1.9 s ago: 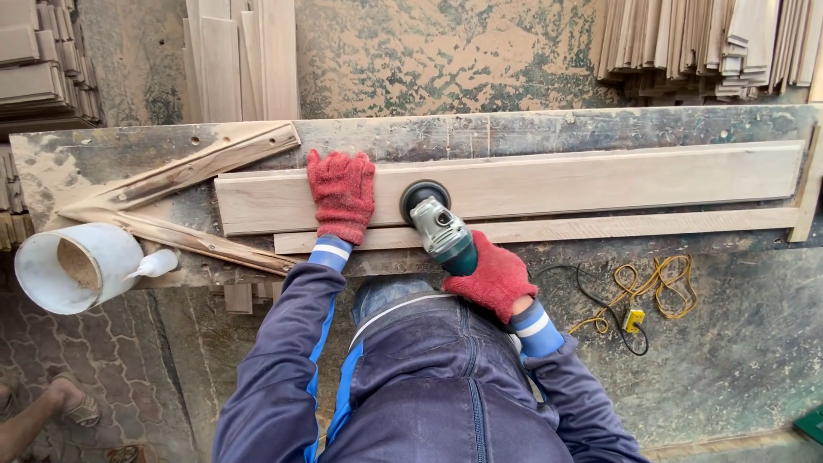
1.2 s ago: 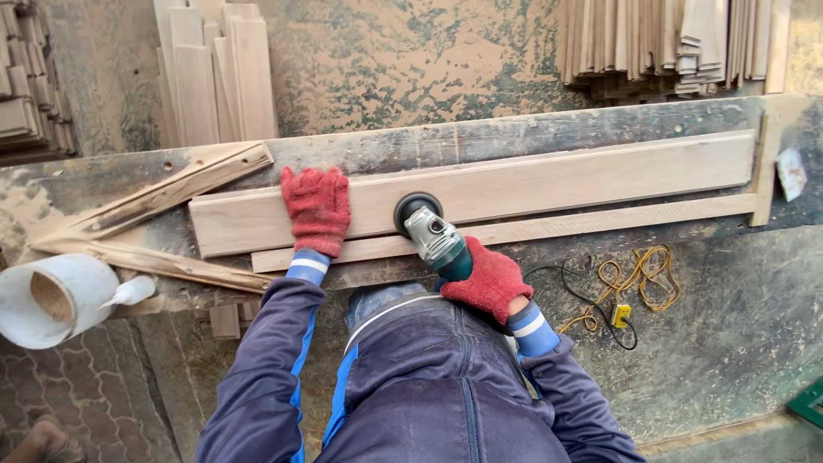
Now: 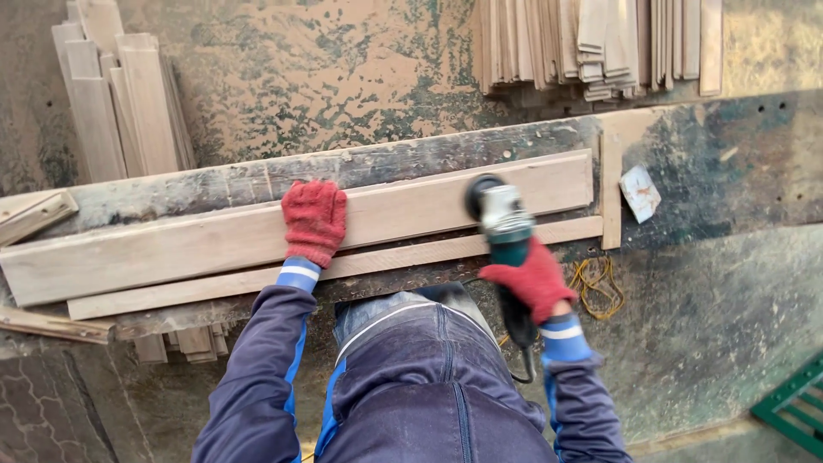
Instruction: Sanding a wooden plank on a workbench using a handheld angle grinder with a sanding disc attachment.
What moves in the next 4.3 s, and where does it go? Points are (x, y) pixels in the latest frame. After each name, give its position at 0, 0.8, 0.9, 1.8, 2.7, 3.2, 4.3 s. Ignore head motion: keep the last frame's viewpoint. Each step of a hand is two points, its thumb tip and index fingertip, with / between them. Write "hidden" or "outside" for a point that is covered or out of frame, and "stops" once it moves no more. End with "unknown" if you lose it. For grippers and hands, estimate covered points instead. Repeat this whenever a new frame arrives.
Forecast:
green and silver angle grinder: (507, 240) (534, 236) (491, 249) (567, 264) (509, 260) (520, 262) (573, 224)
right hand: (473, 272)/(504, 243) (495, 260)/(526, 239) (459, 279)/(493, 252) (532, 279)/(556, 268) (472, 281)/(506, 259) (484, 287)/(513, 267) (535, 238)/(562, 224)

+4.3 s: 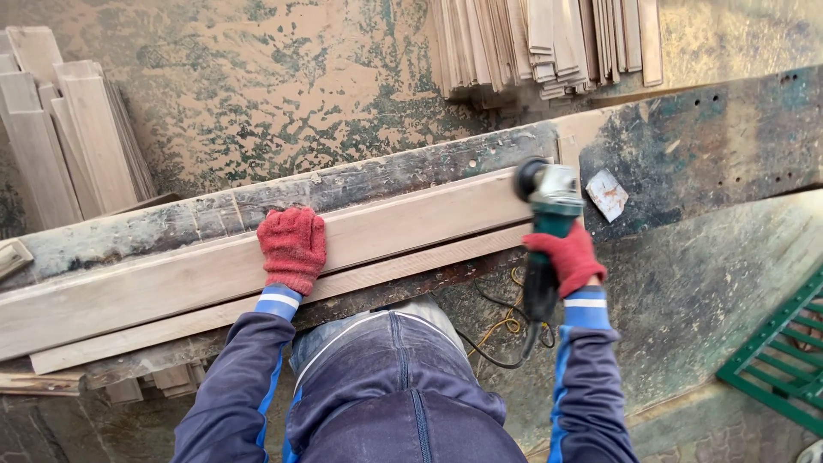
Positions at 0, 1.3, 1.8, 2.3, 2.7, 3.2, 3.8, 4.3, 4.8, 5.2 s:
green and silver angle grinder: (552, 221) (517, 234) (439, 256) (435, 260) (560, 243) (442, 277) (565, 221) (561, 247) (416, 276) (484, 254)
left hand: (322, 218)/(312, 222) (323, 220)/(317, 226) (322, 223)/(316, 228) (321, 221)/(311, 229) (324, 219)/(314, 226) (326, 218)/(317, 224) (321, 215)/(314, 221) (318, 216)/(313, 222) (326, 211)/(320, 205) (291, 224)/(292, 213)
right hand: (517, 239)/(540, 221) (484, 253)/(507, 237) (415, 291)/(444, 254) (409, 296)/(439, 256) (527, 258)/(551, 242) (419, 309)/(449, 277) (537, 238)/(561, 220) (526, 264)/(549, 249) (403, 315)/(428, 275) (450, 284)/(485, 255)

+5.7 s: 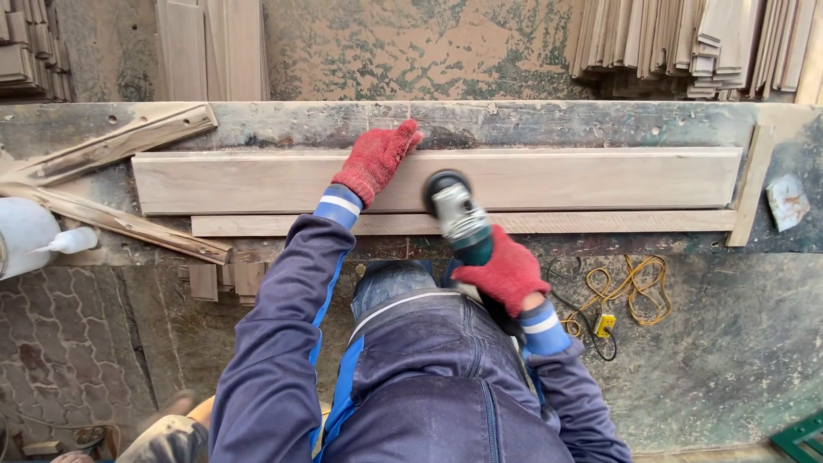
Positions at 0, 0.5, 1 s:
green and silver angle grinder: (469, 238) (520, 233) (610, 244)
right hand: (446, 272)/(478, 239) (483, 262)/(519, 236) (578, 260)/(602, 242)

